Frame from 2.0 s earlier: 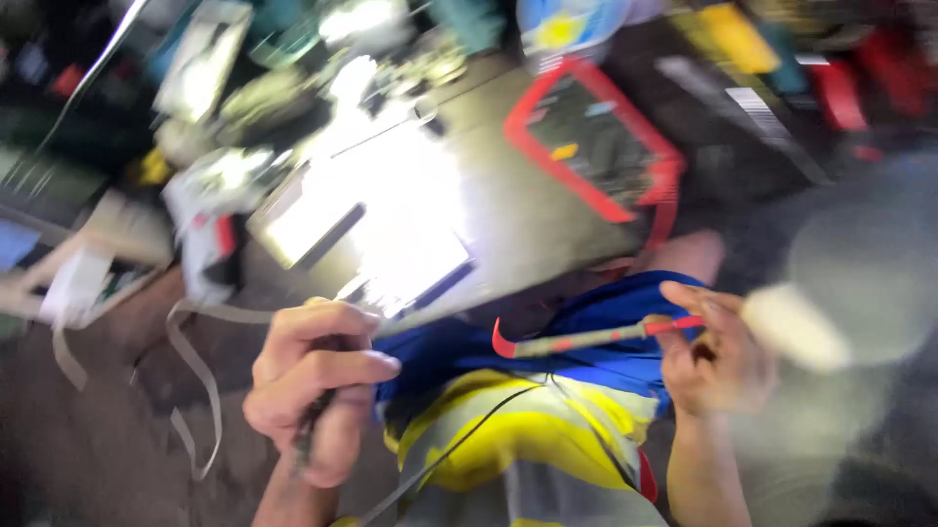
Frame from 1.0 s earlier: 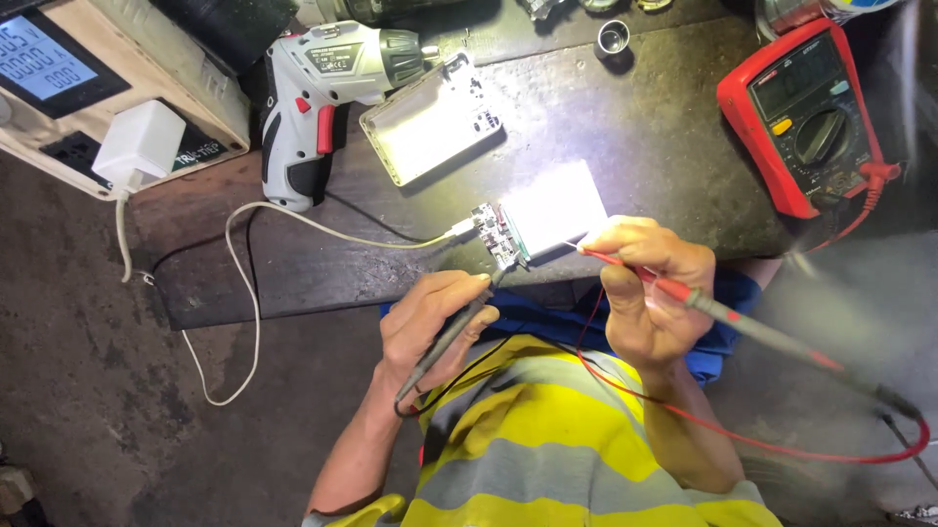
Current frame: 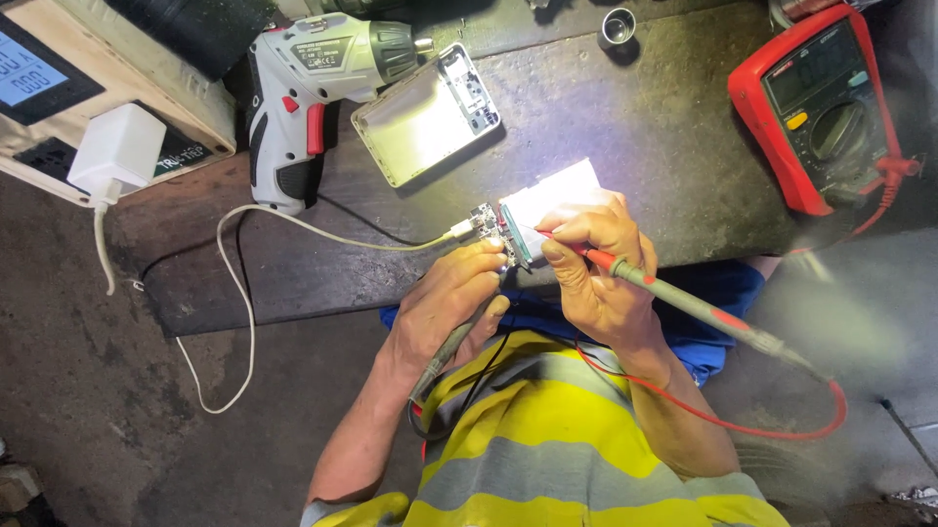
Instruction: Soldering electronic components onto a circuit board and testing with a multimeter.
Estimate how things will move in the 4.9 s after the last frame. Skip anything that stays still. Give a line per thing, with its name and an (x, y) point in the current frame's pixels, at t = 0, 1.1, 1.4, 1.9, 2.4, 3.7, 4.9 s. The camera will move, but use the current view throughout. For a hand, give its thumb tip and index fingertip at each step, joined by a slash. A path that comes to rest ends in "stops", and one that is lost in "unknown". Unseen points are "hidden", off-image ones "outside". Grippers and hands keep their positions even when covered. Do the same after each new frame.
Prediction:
red and grey multimeter probe: (667, 291) (615, 302) (609, 300) (608, 303) (581, 308) (576, 309) (599, 296)
left hand: (509, 304)/(502, 280) (504, 303)/(498, 278) (506, 302)/(502, 277) (507, 300)/(501, 282) (503, 304)/(500, 282) (500, 303)/(497, 281) (489, 326)/(495, 291)
right hand: (544, 237)/(561, 239) (502, 244)/(511, 241) (500, 243)/(508, 240) (501, 239)/(504, 238) (543, 239)/(524, 241) (558, 241)/(525, 237) (513, 238)/(505, 243)

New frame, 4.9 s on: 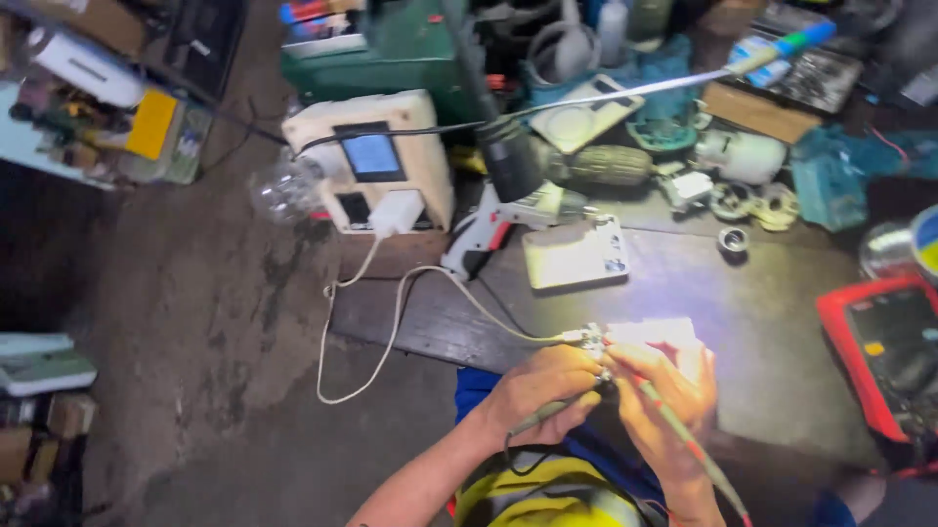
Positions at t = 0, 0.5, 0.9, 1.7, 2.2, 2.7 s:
red and grey multimeter probe: (677, 425) (687, 424) (686, 426) (689, 437) (690, 433) (773, 479)
right hand: (616, 353)/(610, 353) (616, 356)/(620, 355) (622, 355)/(624, 355) (622, 356)/(619, 356) (622, 357)/(619, 362) (683, 383)/(695, 388)

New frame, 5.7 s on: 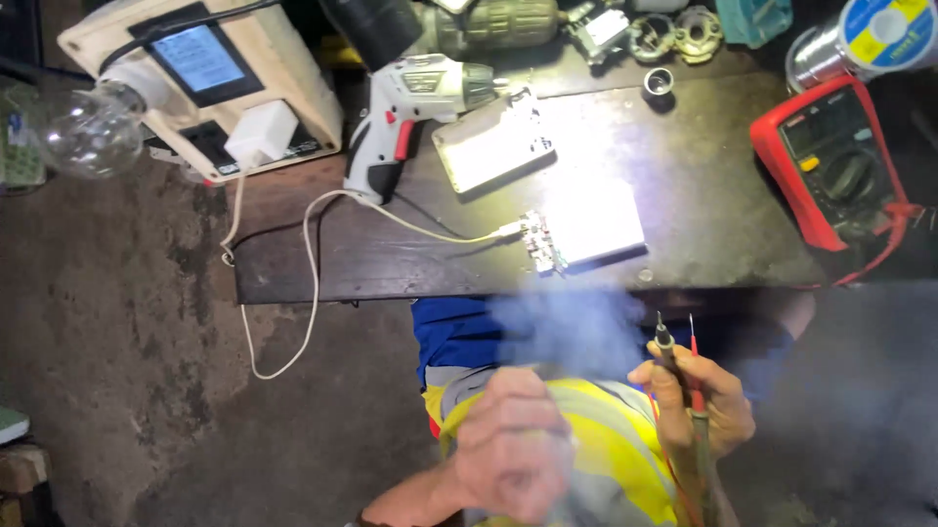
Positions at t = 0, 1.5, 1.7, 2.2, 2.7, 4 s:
red and grey multimeter probe: (699, 417) (793, 435) (849, 437) (906, 455) (738, 412) (654, 285)
black and grey multimeter probe: (674, 373) (772, 391) (833, 397) (892, 417) (691, 348) (478, 308)
left hand: (560, 451)/(564, 450) (802, 410)/(821, 409) outside outside (703, 357)/(718, 330) (530, 286)/(524, 266)
right hand: (658, 365)/(678, 355) (754, 383)/(779, 383) (816, 387)/(839, 384) (867, 419)/(890, 413) (666, 345)/(705, 331) (563, 239)/(567, 227)

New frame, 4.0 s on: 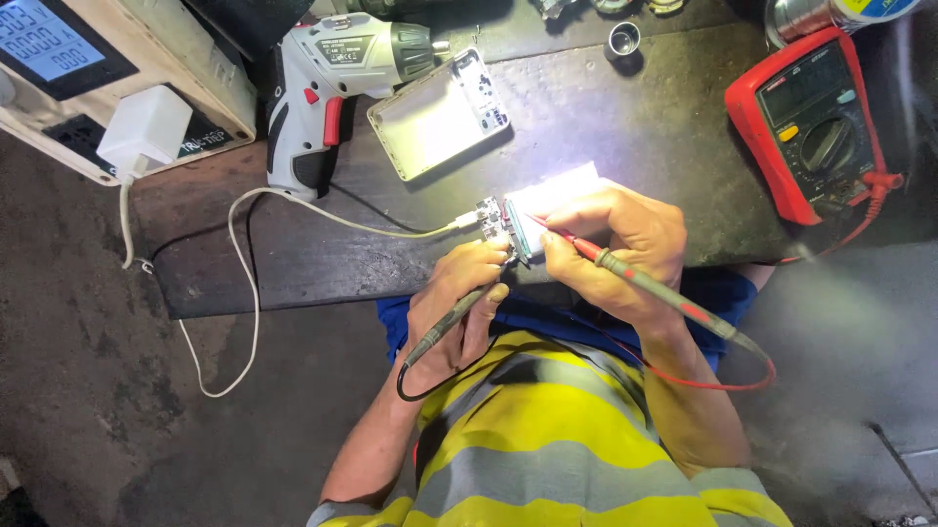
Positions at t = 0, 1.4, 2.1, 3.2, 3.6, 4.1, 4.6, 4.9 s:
red and grey multimeter probe: (645, 283) (618, 276) (608, 274) (624, 269) (617, 271) (623, 268) (618, 254) (595, 258)
left hand: (508, 289)/(499, 267) (508, 282)/(500, 263) (493, 292)/(495, 271) (484, 301)/(490, 284) (485, 301)/(491, 281) (486, 297)/(490, 279) stops
right hand: (541, 233)/(546, 221) (518, 226)/(529, 228) (513, 231)/(522, 231) (527, 228)/(538, 233) (520, 233)/(532, 230) (518, 226)/(527, 222) (518, 220)/(525, 223) (516, 231)/(527, 225)

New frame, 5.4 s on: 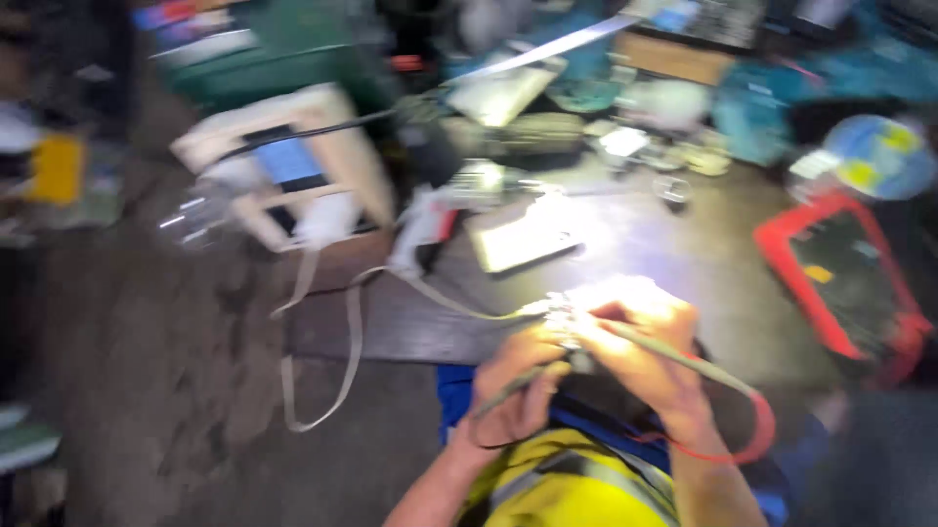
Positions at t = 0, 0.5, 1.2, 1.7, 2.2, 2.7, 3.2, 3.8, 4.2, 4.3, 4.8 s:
red and grey multimeter probe: (663, 348) (677, 342) (682, 342) (684, 349) (684, 347) (688, 342) (691, 344) (692, 343) (694, 324) (692, 316) (685, 310)
right hand: (579, 315)/(586, 321) (593, 312)/(592, 310) (597, 313)/(601, 314) (588, 313)/(593, 313) (589, 313)/(595, 314) (596, 311)/(603, 308) (589, 311)/(598, 312) (585, 307)/(592, 309) (584, 290)/(594, 296) (583, 288)/(592, 294) (582, 288)/(586, 298)

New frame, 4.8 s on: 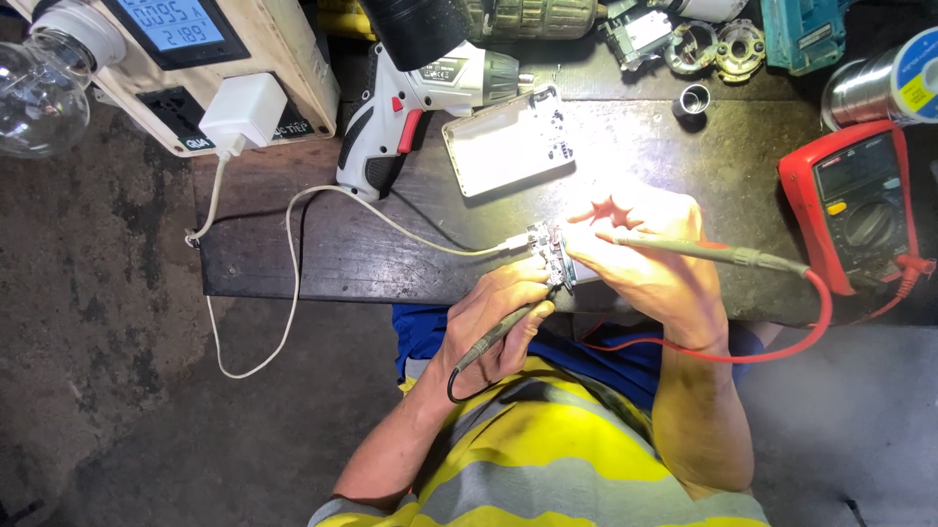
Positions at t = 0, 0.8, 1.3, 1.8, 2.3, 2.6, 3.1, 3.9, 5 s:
red and grey multimeter probe: (689, 249) (678, 201) (665, 207) (657, 198) (656, 199) (657, 198) (658, 198) (657, 239) (646, 253)
left hand: (553, 308)/(546, 291) (549, 306)/(544, 290) (549, 307)/(544, 291) (528, 315)/(536, 299) (531, 317)/(537, 299) (528, 315)/(537, 298) (533, 316)/(538, 299) (534, 315)/(538, 297) (551, 307)/(546, 289)
right hand: (570, 220)/(575, 232) (570, 230)/(571, 231) (566, 230)/(568, 233) (571, 233)/(564, 231) (580, 226)/(569, 232) (574, 235)/(569, 218) (575, 238)/(570, 222) (577, 243)/(572, 242) (570, 228)/(578, 217)

